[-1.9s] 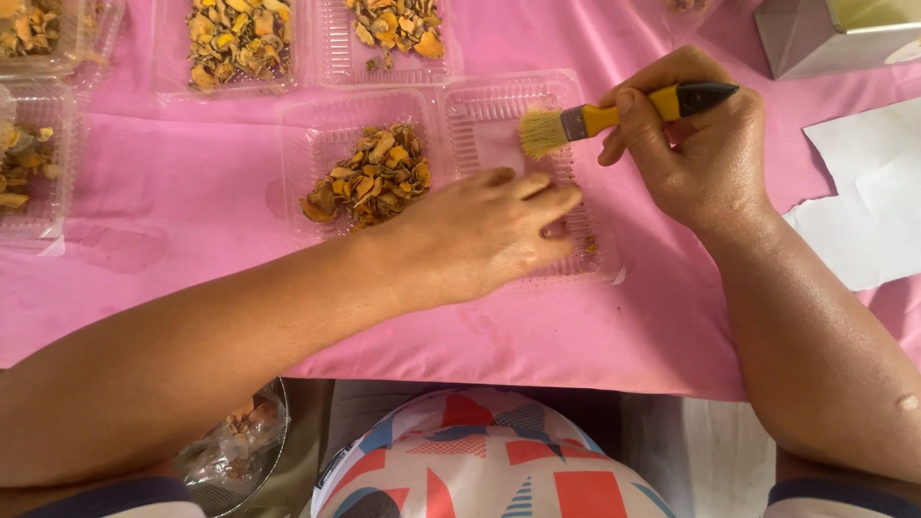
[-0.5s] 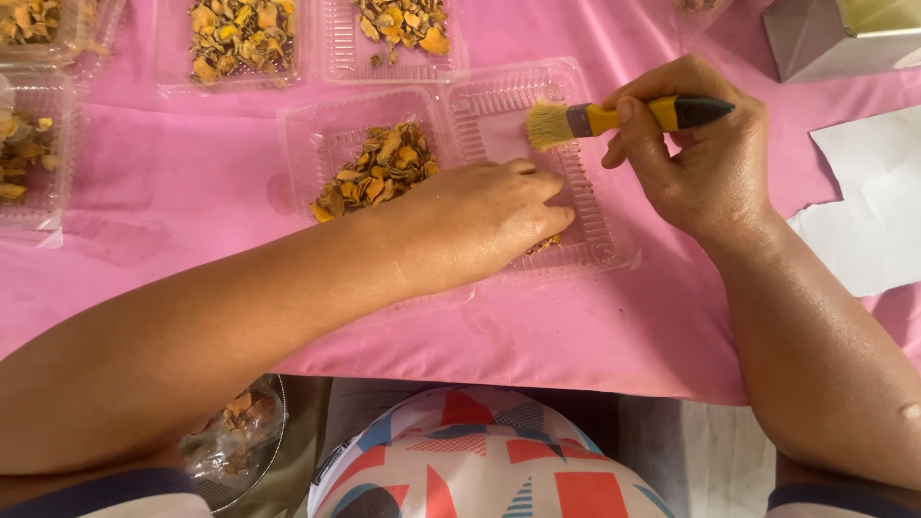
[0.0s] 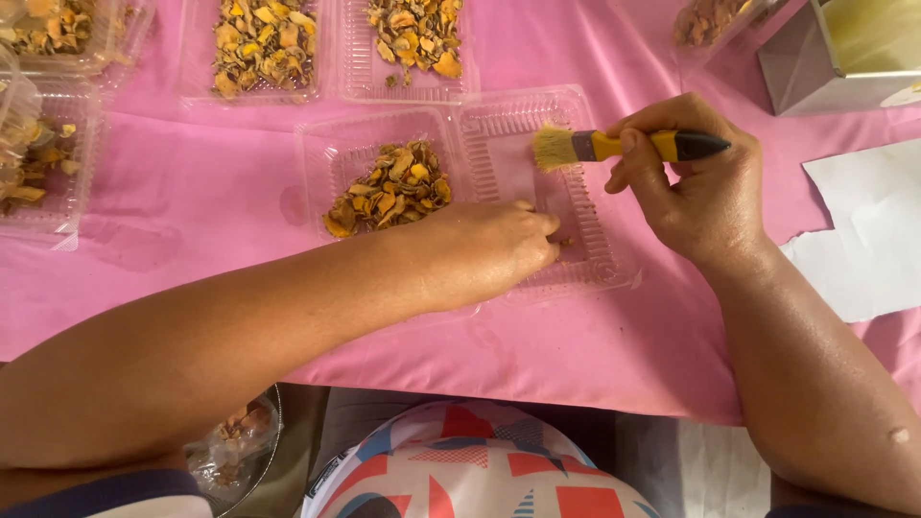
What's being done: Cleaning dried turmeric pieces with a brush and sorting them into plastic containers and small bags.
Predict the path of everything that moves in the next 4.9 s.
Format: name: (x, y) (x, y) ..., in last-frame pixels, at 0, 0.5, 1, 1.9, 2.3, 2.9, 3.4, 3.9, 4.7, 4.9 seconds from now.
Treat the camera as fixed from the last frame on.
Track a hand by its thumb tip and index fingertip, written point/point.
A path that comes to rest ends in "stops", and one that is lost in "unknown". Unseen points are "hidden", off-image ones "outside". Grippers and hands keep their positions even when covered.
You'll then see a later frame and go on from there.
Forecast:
yellow paintbrush with black handle tip: (627, 145) (630, 144) (631, 143) (665, 128) (696, 153) (619, 149) (646, 170) (626, 195) (623, 199) (620, 200)
pinch of dried turmeric bits: (558, 240) hidden hidden (537, 197) (480, 179) (460, 224) (416, 203) hidden hidden hidden
left hand: (503, 258)/(515, 275) (543, 248)/(548, 258) (540, 263)/(519, 271) (554, 216)/(567, 204) (512, 161)/(513, 141) (382, 226)/(410, 242) (426, 208)/(414, 207) (500, 259)/(451, 250) (414, 243)/(442, 258) (425, 242)/(438, 254)
right hand: (626, 129)/(622, 131) (629, 128)/(626, 129) (629, 127)/(625, 129) (671, 101)/(670, 113) (732, 132)/(719, 137) (624, 134)/(618, 136) (642, 146)/(636, 156) (627, 180)/(620, 182) (621, 188)/(615, 192) (621, 187)/(614, 191)

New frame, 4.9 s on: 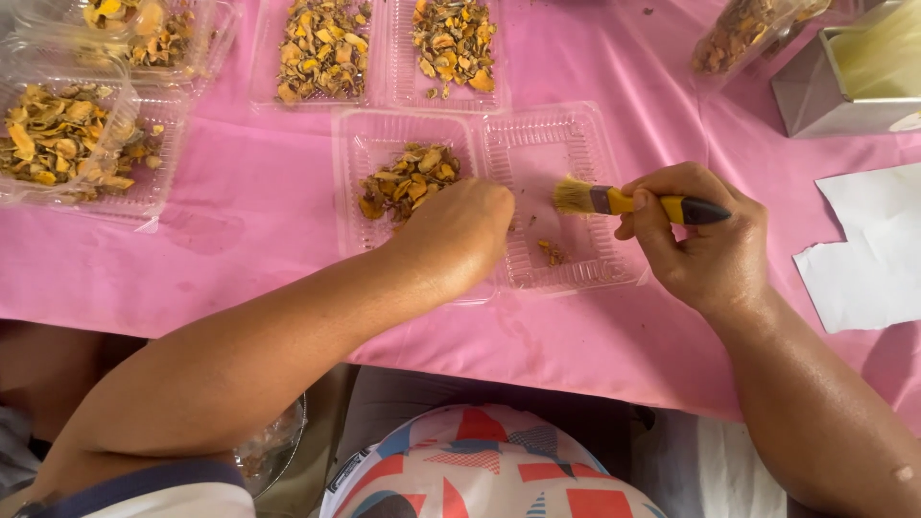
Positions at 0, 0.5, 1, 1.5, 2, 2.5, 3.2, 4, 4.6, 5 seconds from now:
yellow paintbrush with black handle tip: (639, 203) (635, 204) (656, 201) (654, 198) (642, 198) (639, 199) (687, 179) (681, 127) (810, 164) (813, 236)
clear clamshell container with turmeric pieces: (489, 201) (489, 201) (489, 201) (497, 231) (495, 237) (495, 237) (529, 236) (586, 216) (593, 220) (602, 215)
left hand: (459, 240)/(471, 250) (444, 213)/(438, 228) (503, 213)/(515, 226) (548, 293)/(541, 311) (545, 301)/(561, 315) (449, 252)/(451, 256) (382, 215)/(385, 223) (486, 213)/(483, 186) (528, 254)/(527, 243) (525, 250)/(537, 230)
right hand: (640, 192)/(634, 195) (638, 191)/(632, 192) (660, 187)/(653, 185) (655, 180)/(648, 184) (648, 180)/(642, 184) (646, 184)/(642, 185) (697, 160)/(700, 156) (688, 105)/(688, 106) (810, 128)/(820, 144) (832, 192)/(825, 180)

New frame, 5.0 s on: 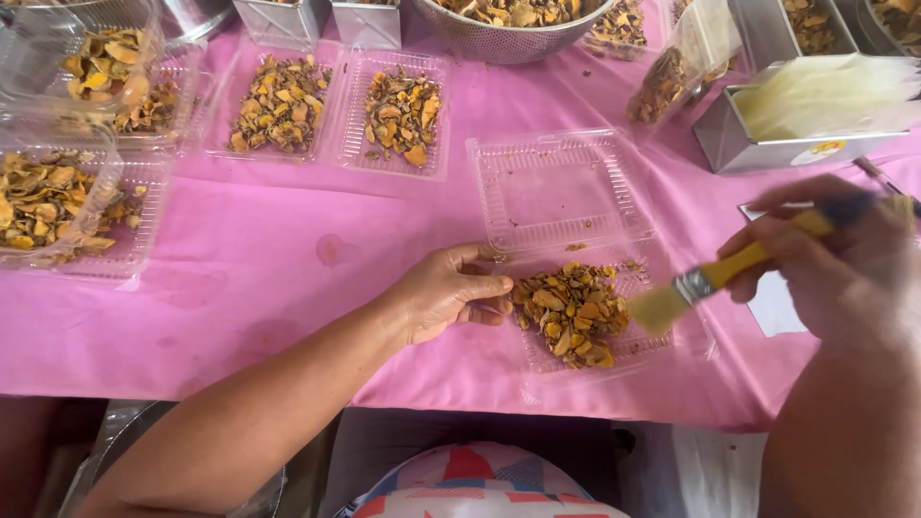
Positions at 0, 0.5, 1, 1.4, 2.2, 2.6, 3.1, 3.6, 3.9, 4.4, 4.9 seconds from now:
yellow paintbrush with black handle tip: (748, 259) (656, 269) (650, 267) (650, 267) (650, 267) (650, 267) (644, 229) (711, 209) (660, 238) (656, 247) (643, 233)
clear clamshell container with turmeric pieces: (573, 250) (574, 255) (574, 257) (576, 251) (573, 256) (573, 252) (553, 243) (543, 250) (535, 256) (523, 269) (528, 261)
left hand: (509, 286)/(517, 267) (508, 287)/(516, 260) (509, 287)/(516, 258) (505, 284)/(513, 252) (503, 285)/(506, 271) (503, 284)/(511, 263) (491, 307)/(488, 267) (504, 361)/(501, 314) (515, 376)/(523, 354) (519, 349)/(533, 368) (522, 350)/(548, 365)
right hand: (758, 222)/(751, 212) (669, 206)/(672, 170) (599, 249)/(579, 262) (603, 242)/(568, 259) (648, 254)/(601, 266) (669, 213)/(689, 171) (639, 202)/(661, 144) (726, 192)/(742, 159) (668, 241)/(675, 217) (679, 245)/(681, 224) (652, 244)/(648, 219)

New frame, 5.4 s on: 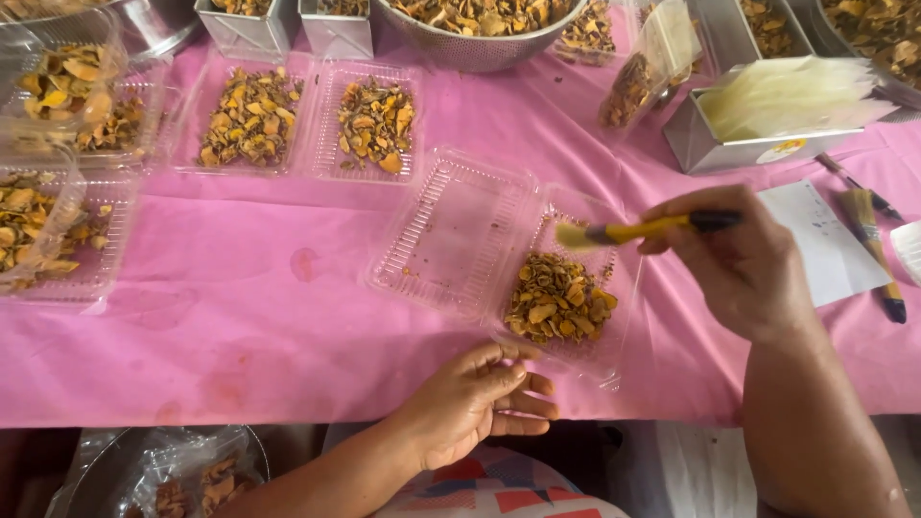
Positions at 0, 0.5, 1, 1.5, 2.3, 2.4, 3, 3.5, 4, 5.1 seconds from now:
yellow paintbrush with black handle tip: (645, 227) (643, 208) (618, 218) (628, 210) (642, 225) (654, 208) (610, 217) (613, 204) (650, 205) (618, 195)
clear clamshell container with turmeric pieces: (511, 262) (517, 256) (516, 253) (520, 254) (518, 250) (519, 250) (519, 251) (521, 255) (525, 255) (525, 248)
left hand: (520, 366)/(536, 363) (526, 336)/(549, 354) (526, 341)/(530, 356) (528, 346)/(548, 355) (530, 363)/(548, 356) stops
right hand: (667, 236)/(671, 210) (651, 207)/(654, 193) (637, 220)/(635, 197) (635, 213)/(632, 200) (643, 215)/(644, 208) (655, 197)/(662, 193) (623, 222)/(607, 206) (619, 199)/(609, 201) (654, 212)/(646, 192) (622, 202)/(616, 180)

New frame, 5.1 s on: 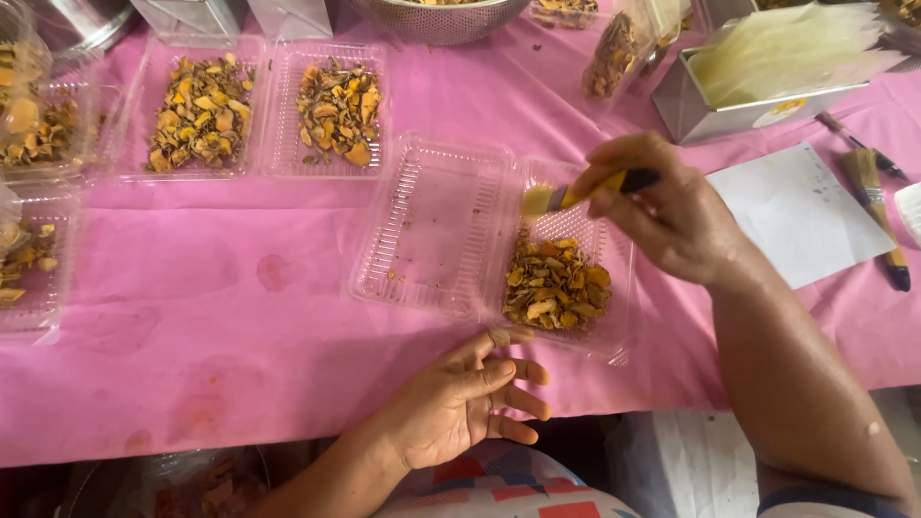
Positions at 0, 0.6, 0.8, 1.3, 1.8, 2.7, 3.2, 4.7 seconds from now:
yellow paintbrush with black handle tip: (587, 191) (612, 177) (642, 206) (694, 203) (491, 228) stops
left hand: (512, 367)/(530, 348) (511, 369)/(529, 352) (511, 369)/(529, 349) (512, 375)/(528, 356) (482, 419)/(491, 372) (484, 289)/(541, 272) (533, 269)/(561, 275) (548, 192)/(543, 103)
right hand: (600, 189)/(592, 164) (623, 171)/(622, 151) (662, 194)/(658, 169) (712, 172)/(711, 158) (543, 254)/(518, 239) (767, 86)/(778, 65) (809, 94)/(797, 79) outside

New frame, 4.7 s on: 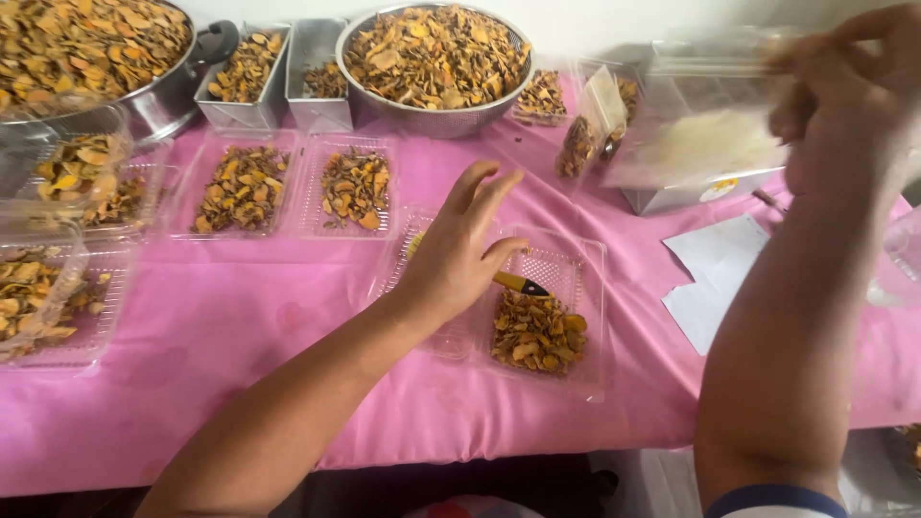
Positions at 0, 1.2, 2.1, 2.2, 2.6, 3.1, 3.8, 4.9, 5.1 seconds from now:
small clear zip bag: (698, 112) (504, 193) (431, 192) (430, 195) (491, 206) (520, 109) (489, 137) (518, 192) (514, 206)
left hand: (525, 244)/(517, 177) (521, 257)/(493, 107) (508, 242)/(507, 115) (515, 242)/(507, 116) (532, 262)/(520, 133) (526, 206)/(488, 126) (476, 196)/(470, 206) (477, 234)/(501, 131) (476, 248)/(486, 145)
right hand: (798, 44)/(834, 48) (526, 191)/(521, 185) (499, 184)/(510, 184) (504, 190)/(495, 165) (512, 211)/(486, 189) (533, 159)/(530, 164) (502, 184)/(506, 152) (512, 192)/(484, 182) (504, 191)/(480, 178)

